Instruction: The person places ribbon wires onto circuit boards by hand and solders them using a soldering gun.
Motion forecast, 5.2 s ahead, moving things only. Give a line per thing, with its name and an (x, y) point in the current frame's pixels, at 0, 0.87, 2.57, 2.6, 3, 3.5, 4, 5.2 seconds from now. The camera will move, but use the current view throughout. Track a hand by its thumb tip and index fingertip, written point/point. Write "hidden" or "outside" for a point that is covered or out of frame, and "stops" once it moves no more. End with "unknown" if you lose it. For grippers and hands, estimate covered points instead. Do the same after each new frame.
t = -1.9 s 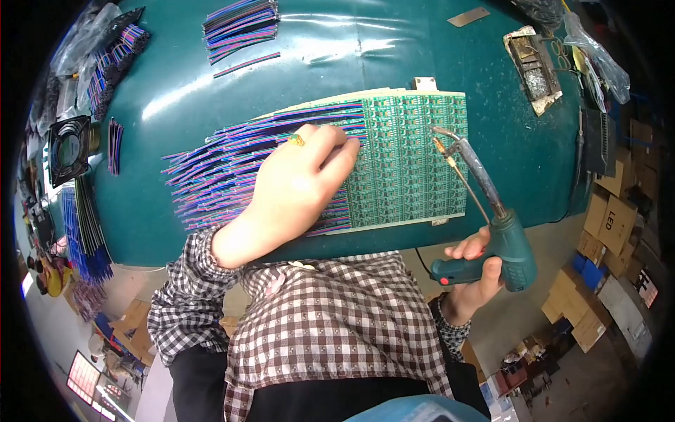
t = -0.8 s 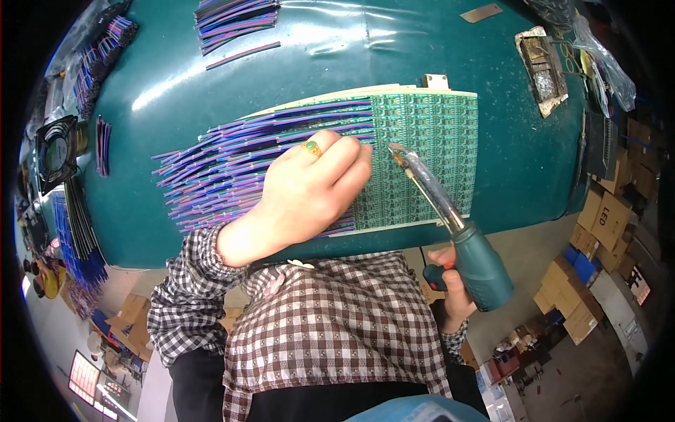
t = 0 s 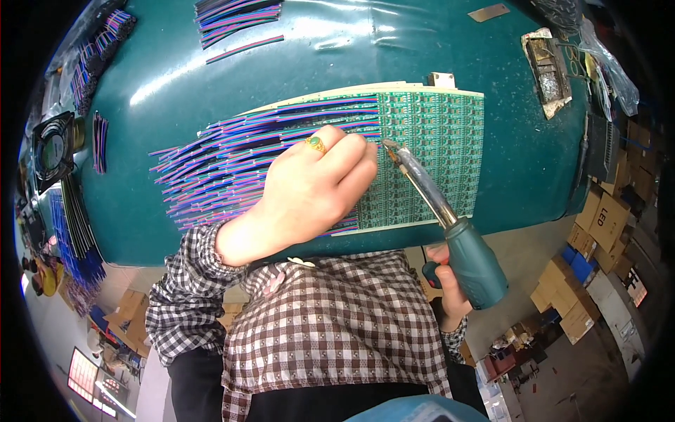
right hand: (422, 269)/(449, 236) (442, 270)/(446, 246) (438, 272)/(452, 239) (435, 272)/(454, 237) (438, 272)/(448, 244) (440, 274)/(447, 244) (439, 274)/(446, 244) (438, 272)/(444, 249)

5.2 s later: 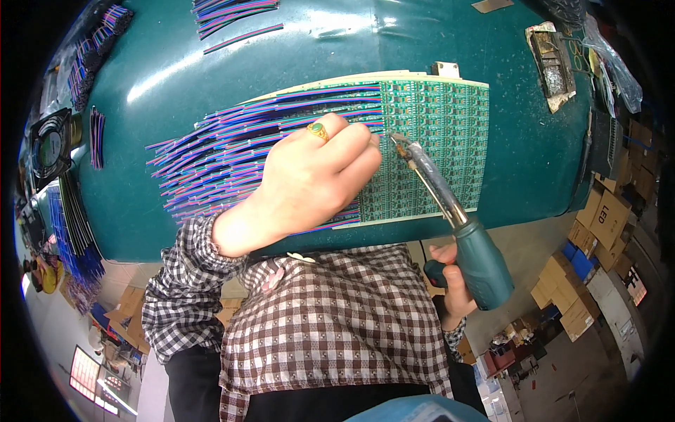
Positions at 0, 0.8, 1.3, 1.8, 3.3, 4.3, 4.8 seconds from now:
green soldering gun: (467, 228) (466, 229) (464, 228) (468, 230) (536, 173) (519, 232) (494, 239)
multicolored ribbon wire: (243, 38) (243, 38) (243, 38) (243, 38) (238, 41) (331, 143) (338, 143)
right hand: (441, 267)/(447, 243) (443, 269)/(444, 248) (441, 266)/(442, 249) (443, 269)/(445, 249) (539, 199)/(516, 171) (509, 271)/(498, 225) (479, 279)/(478, 232)

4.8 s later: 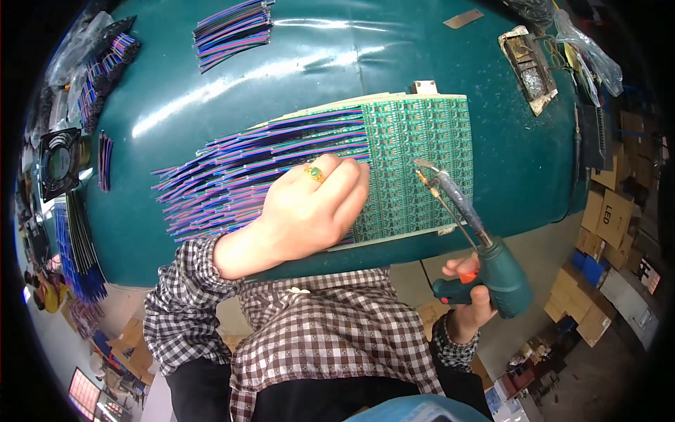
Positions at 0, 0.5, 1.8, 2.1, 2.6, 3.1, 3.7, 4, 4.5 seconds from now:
green soldering gun: (491, 250) (464, 252) (463, 253) (462, 252) (458, 251) (461, 253) (463, 254) (461, 254) (457, 253)
right hand: (479, 292)/(475, 247) (430, 294)/(451, 256) (425, 294)/(449, 254) stops

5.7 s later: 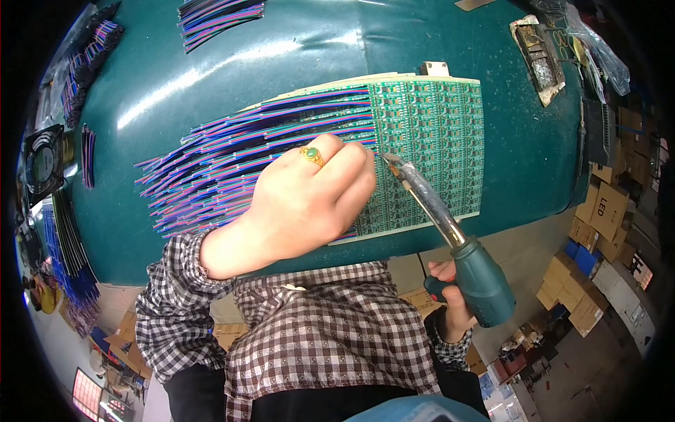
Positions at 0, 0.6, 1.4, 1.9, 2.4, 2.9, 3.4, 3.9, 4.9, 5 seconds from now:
green soldering gun: (466, 249) (464, 250) (463, 249) (469, 252) (501, 223) (519, 222) (515, 226) (514, 226) (510, 232) (509, 233)
multicolored ribbon wire: hidden hidden hidden hidden hidden (227, 46) (227, 55) (227, 51) (313, 172) (319, 166)
multicolored ribbon wire: hidden hidden hidden hidden hidden (224, 38) (225, 52) stops
multicolored ribbon wire: hidden hidden hidden hidden hidden (226, 42) (227, 56) stops
right hand: (433, 292)/(451, 254) (430, 293)/(447, 257) (426, 292)/(451, 252) (432, 295)/(452, 257) (494, 274)/(475, 230) (516, 258)/(496, 221) (512, 260)/(494, 223) (508, 263)/(492, 227) (504, 274)/(485, 232) (504, 275)/(485, 234)

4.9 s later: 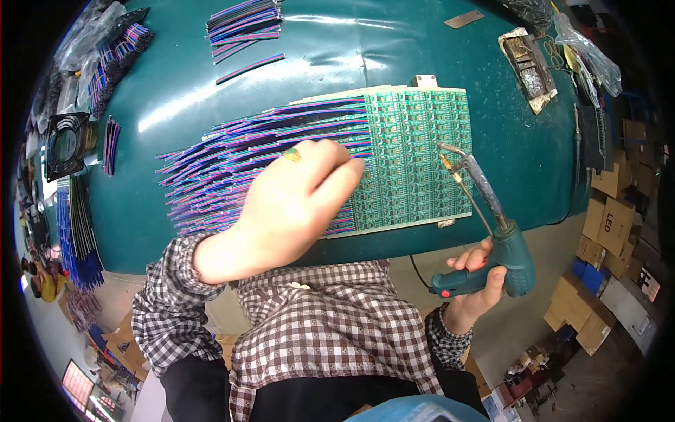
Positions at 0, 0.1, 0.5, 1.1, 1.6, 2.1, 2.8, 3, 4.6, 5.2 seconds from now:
green soldering gun: (506, 233) (506, 234) (496, 249) (465, 251) (460, 250) (466, 254) (462, 252) (461, 252) (461, 255) (465, 258)
multicolored ribbon wire: (321, 169) (326, 166) (332, 168) (335, 167) (336, 167) (337, 167) (337, 166) hidden hidden (337, 168)
left hand: (332, 186)/(356, 165) (337, 195)/(361, 164) (345, 200)/(366, 163) stops
right hand: (502, 272)/(483, 235) (501, 273)/(483, 237) (484, 290)/(474, 250) (431, 295)/(449, 261) (426, 291)/(446, 258) (428, 296)/(452, 259) (428, 295)/(449, 261) stops

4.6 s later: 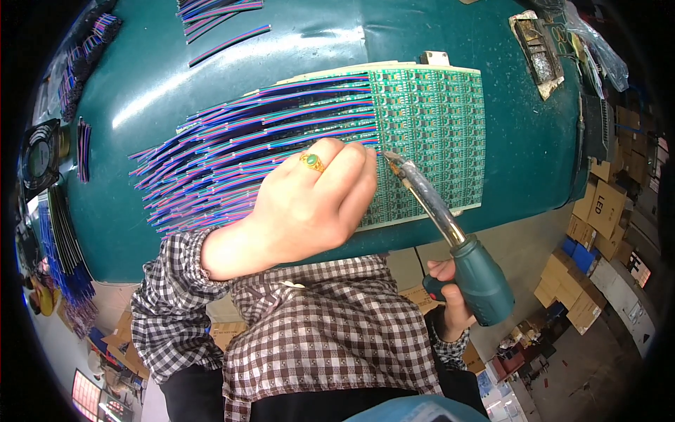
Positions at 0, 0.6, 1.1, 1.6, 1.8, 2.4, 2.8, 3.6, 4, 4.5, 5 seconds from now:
green soldering gun: (465, 247) (470, 250) (466, 248) (463, 248) (468, 251) (486, 244) (490, 240) (501, 218) (502, 223) (501, 229) (492, 242)
multicolored ribbon wire: (229, 41) (229, 41) (229, 41) (229, 41) (229, 41) (229, 41) (229, 41) (229, 41) (229, 42) (327, 169) (324, 162)
right hand: (430, 292)/(452, 252) (435, 295)/(451, 256) (432, 294)/(448, 261) (430, 293)/(451, 253) (432, 296)/(453, 255) (469, 291)/(466, 243) (476, 285)/(470, 239) (493, 265)/(479, 223) (493, 265)/(481, 224) (490, 275)/(479, 232) (481, 285)/(467, 245)

